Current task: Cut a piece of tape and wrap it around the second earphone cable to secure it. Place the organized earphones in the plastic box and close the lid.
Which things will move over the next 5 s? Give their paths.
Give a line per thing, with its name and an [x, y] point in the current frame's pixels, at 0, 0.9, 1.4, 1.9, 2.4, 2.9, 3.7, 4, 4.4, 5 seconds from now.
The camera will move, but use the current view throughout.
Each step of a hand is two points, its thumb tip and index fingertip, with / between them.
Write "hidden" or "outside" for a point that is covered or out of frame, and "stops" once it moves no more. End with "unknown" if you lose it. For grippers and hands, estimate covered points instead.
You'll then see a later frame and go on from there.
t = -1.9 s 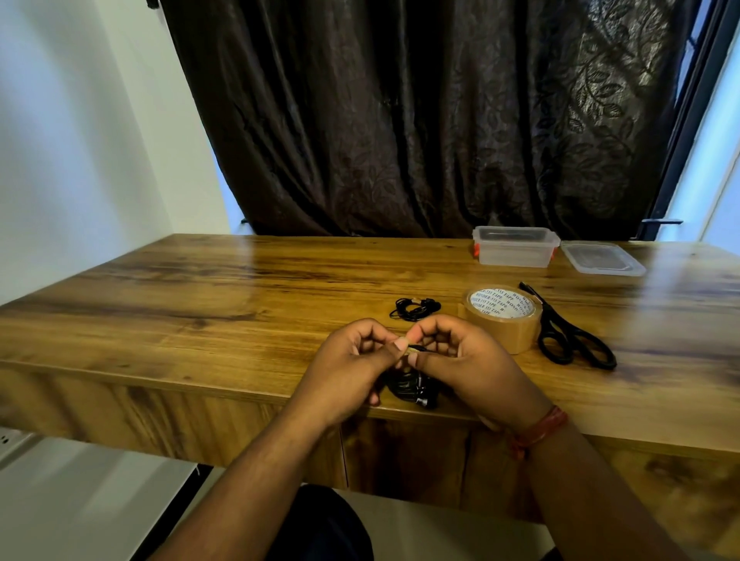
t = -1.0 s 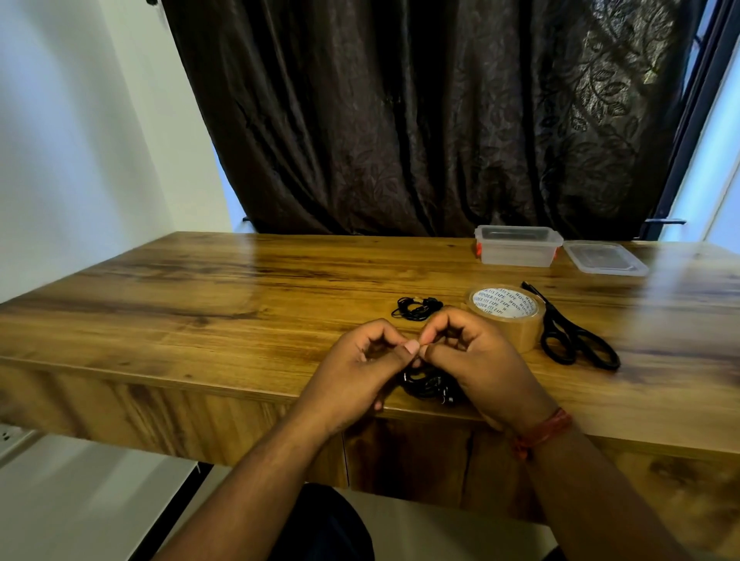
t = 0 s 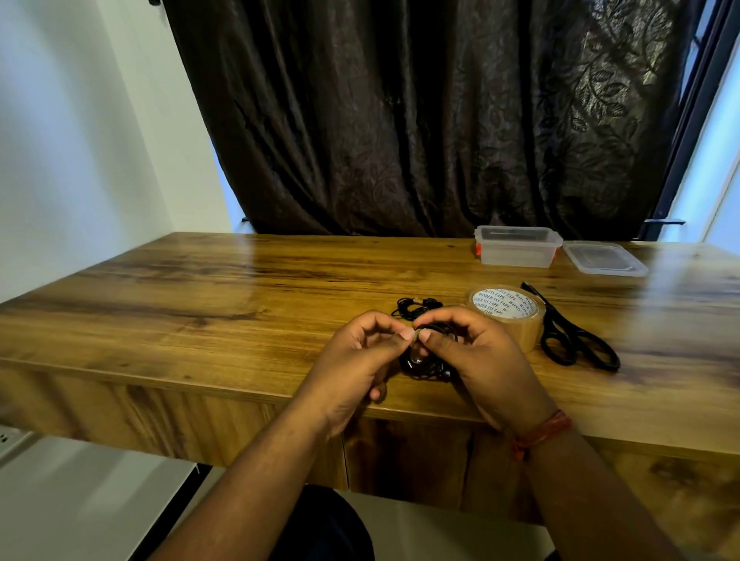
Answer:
coiled black earphones: [427, 356] [413, 350] [369, 312] [361, 310] [365, 309] [357, 311] [357, 311] [357, 311] [353, 312] [378, 253]
left hand: [408, 335]/[408, 336] [398, 331]/[399, 327] [353, 297]/[356, 295] [349, 288]/[349, 299] [366, 312]/[357, 300] [332, 334]/[296, 272] [336, 253]/[312, 225] [332, 265]/[315, 266] [346, 296]/[341, 303] [365, 253]/[368, 253]
right hand: [422, 336]/[415, 321] [425, 327]/[426, 313] [434, 316]/[427, 309] [426, 324]/[420, 315] [425, 323]/[421, 318] [501, 338]/[511, 308] [375, 268]/[384, 228] [397, 260]/[403, 258] [355, 283]/[367, 294] [383, 239]/[385, 244]

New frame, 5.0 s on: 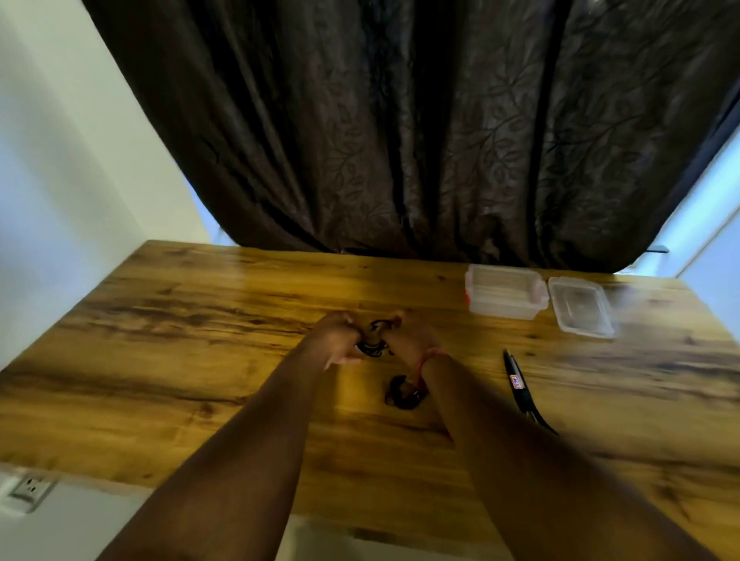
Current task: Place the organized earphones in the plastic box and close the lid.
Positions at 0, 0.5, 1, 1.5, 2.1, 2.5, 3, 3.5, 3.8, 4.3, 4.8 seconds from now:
coiled black earphones: [373, 341] [499, 279] [499, 274] [475, 282] [425, 287] stops
coiled black earphones: [405, 392] [405, 392] [405, 392] [405, 392] [405, 392] [412, 374] [504, 263] [519, 261] [516, 264] [462, 274] [462, 274]
clear plastic box: [505, 291] [505, 291] [505, 291] [505, 291] [505, 291] [505, 291] [505, 291] [505, 291] [505, 291] [478, 287] [432, 290]
left hand: [361, 337]/[364, 332] [480, 273]/[481, 272] [480, 265]/[486, 270] [460, 263]/[463, 268] [380, 315]/[389, 317] [388, 322]/[394, 324] [470, 274]/[477, 273] [496, 277]/[493, 282] [484, 282]/[482, 287] [442, 281]/[442, 288] [396, 288]/[392, 282]
right hand: [378, 328]/[381, 328] [503, 273]/[505, 265] [502, 277]/[500, 272] [471, 284]/[471, 281] [404, 376]/[405, 362] [416, 359]/[413, 355] [503, 276]/[505, 274] [514, 278]/[513, 270] [504, 285]/[502, 280] [511, 282]/[508, 284] [480, 295]/[483, 290]

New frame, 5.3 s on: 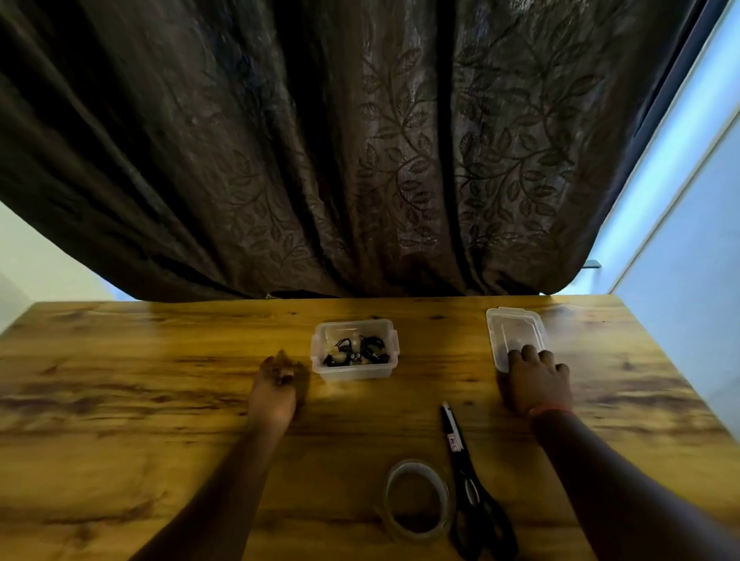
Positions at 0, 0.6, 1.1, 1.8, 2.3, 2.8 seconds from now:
clear plastic box: [355, 349] [355, 349] [355, 349] [346, 359] [342, 367] [342, 368]
clear plastic lid: [518, 339] [366, 303] [357, 335] [346, 350] [342, 358] [342, 359]
left hand: [288, 380]/[281, 359] [307, 327]/[294, 308] [327, 344]/[320, 324] [315, 363]/[316, 343] [305, 368]/[300, 350] outside/[421, 505]
right hand: [503, 370]/[514, 355] [410, 298]/[406, 301] [389, 321]/[389, 331] [374, 355]/[385, 330] [367, 363]/[383, 340] [477, 514]/[472, 479]

